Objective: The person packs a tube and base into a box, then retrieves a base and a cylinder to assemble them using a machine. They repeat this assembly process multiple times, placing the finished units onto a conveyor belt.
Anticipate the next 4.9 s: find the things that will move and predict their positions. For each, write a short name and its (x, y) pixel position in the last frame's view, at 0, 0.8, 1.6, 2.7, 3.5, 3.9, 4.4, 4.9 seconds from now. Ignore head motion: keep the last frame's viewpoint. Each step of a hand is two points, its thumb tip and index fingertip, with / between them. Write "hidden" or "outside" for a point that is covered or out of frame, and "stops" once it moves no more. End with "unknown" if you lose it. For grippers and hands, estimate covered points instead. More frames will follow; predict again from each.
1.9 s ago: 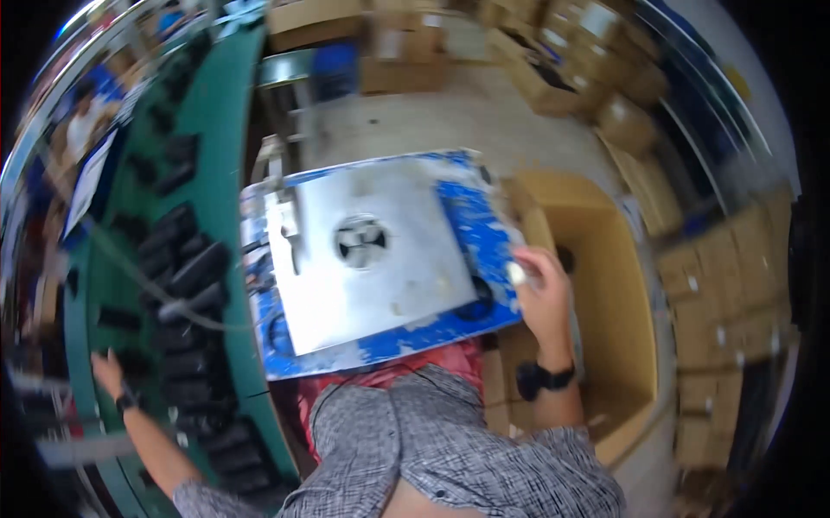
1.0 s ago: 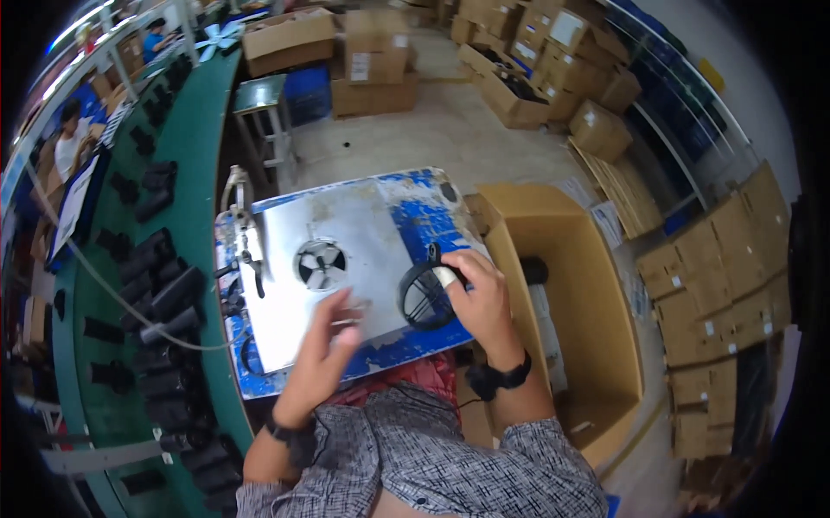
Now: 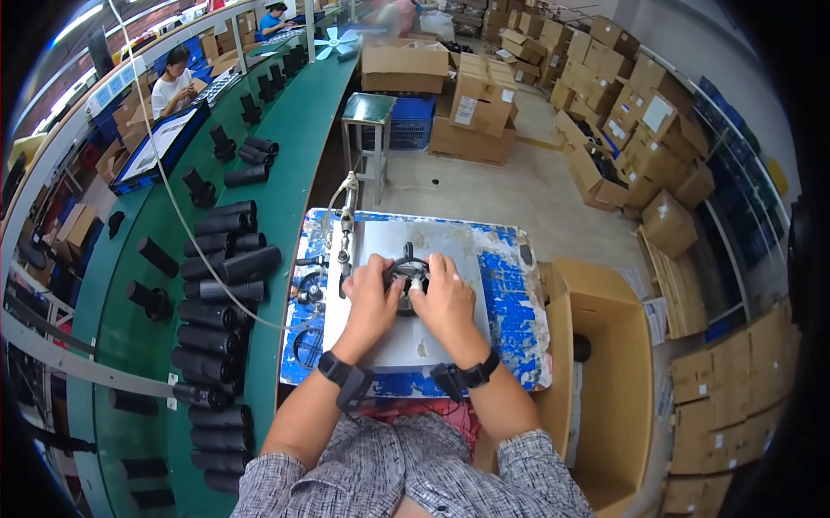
black cylinder tube: (157, 256) (157, 256) (157, 256) (157, 256) (148, 224) (146, 212) (413, 298) (422, 255)
left hand: (401, 285)/(389, 265) (387, 292)/(383, 272) (297, 259)/(301, 237) (405, 315)/(417, 285) (179, 224)/(176, 209) (148, 213)/(142, 191) (382, 358)/(362, 325) (369, 339)/(370, 321)
right hand: (417, 291)/(429, 266) (411, 292)/(417, 259) (402, 305)/(423, 257) (429, 275)/(435, 263) (468, 325)/(479, 325) (465, 326)/(472, 321) (382, 313)/(401, 275) (408, 273)/(434, 241)

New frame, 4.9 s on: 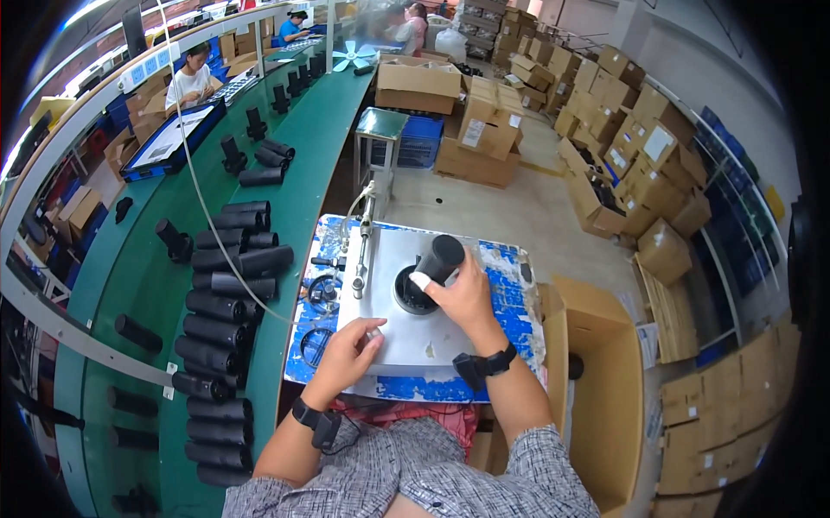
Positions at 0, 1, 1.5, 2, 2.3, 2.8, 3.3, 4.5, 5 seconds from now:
black ring base: (416, 290) (416, 290) (416, 290) (416, 286) (494, 224) (340, 312) hidden (172, 260) (172, 260)
black cylinder tube: (437, 263) (428, 270) (429, 271) (435, 268) (600, 263) (356, 363) (164, 252) (162, 245) (162, 245)
black cylinder tube: (137, 333) (137, 333) (137, 333) (137, 333) (137, 333) (137, 333) hidden (193, 309) (201, 413)
left hand: (381, 340)/(383, 322) (320, 247)/(319, 245) (324, 264)/(324, 255) (353, 321)/(354, 305) (336, 345)/(328, 324) (366, 401)/(372, 402) (185, 258)/(155, 230) (152, 288)/(162, 289) (157, 400)/(172, 408)
right hand: (422, 280)/(448, 251) (417, 290)/(440, 265) (417, 286)/(439, 262) (418, 283)/(432, 262) (531, 260)/(563, 214) (355, 372)/(342, 361) (428, 342)/(433, 329) (422, 335)/(424, 330) (425, 328)/(428, 324)

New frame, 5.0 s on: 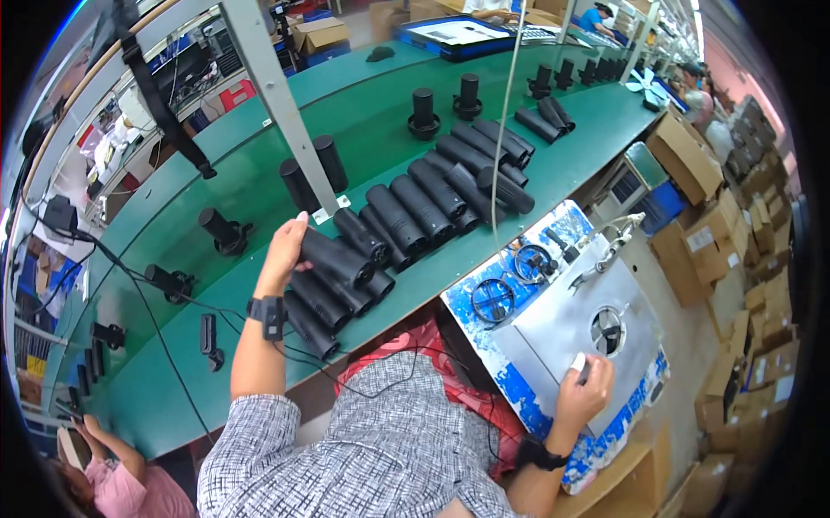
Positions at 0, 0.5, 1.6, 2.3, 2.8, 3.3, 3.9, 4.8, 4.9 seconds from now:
pair of black cylinder tubes: (314, 174) (314, 174) (314, 174) (314, 174) (314, 174) (372, 146) (379, 137) (355, 233) (355, 233)
left hand: (309, 214)/(315, 231) (362, 320)/(344, 285) (352, 324)/(334, 294) (332, 320)/(322, 303) (392, 171)/(392, 147) (379, 149)/(366, 120) (370, 130)/(365, 101) (289, 306)/(276, 281) (276, 338)/(259, 313)
right hand: (585, 362)/(589, 361) (503, 352)/(510, 339) (347, 267)/(360, 241) (369, 293)/(373, 267) (460, 391)/(459, 380) (461, 394)/(464, 383) (465, 390)/(468, 382) (469, 376)/(467, 369) (469, 374)/(467, 368)

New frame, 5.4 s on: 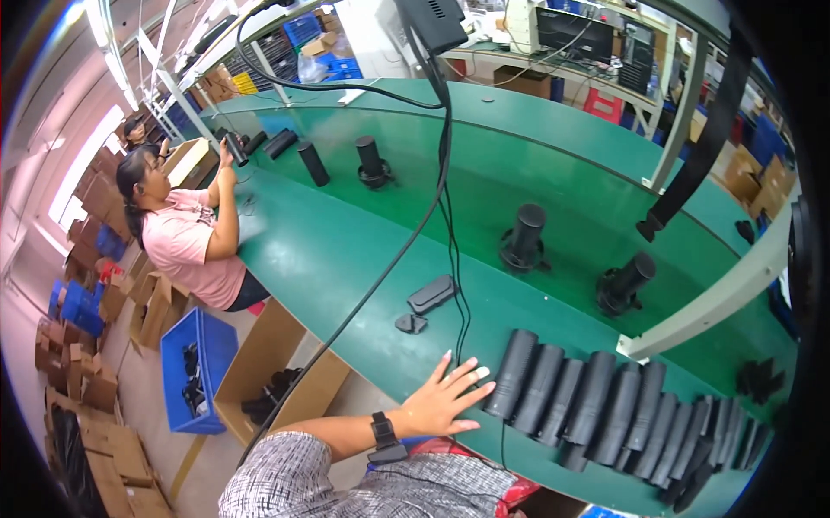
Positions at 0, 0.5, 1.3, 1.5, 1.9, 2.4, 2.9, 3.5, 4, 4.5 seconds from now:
right hand: (518, 513)/outside (514, 512)/(508, 515) (518, 506)/(511, 511) (518, 505)/(511, 509) (518, 506)/(511, 510) (521, 506)/(513, 509) (519, 517)/(525, 512) (635, 500)/(651, 480) (508, 513)/(500, 508) outside

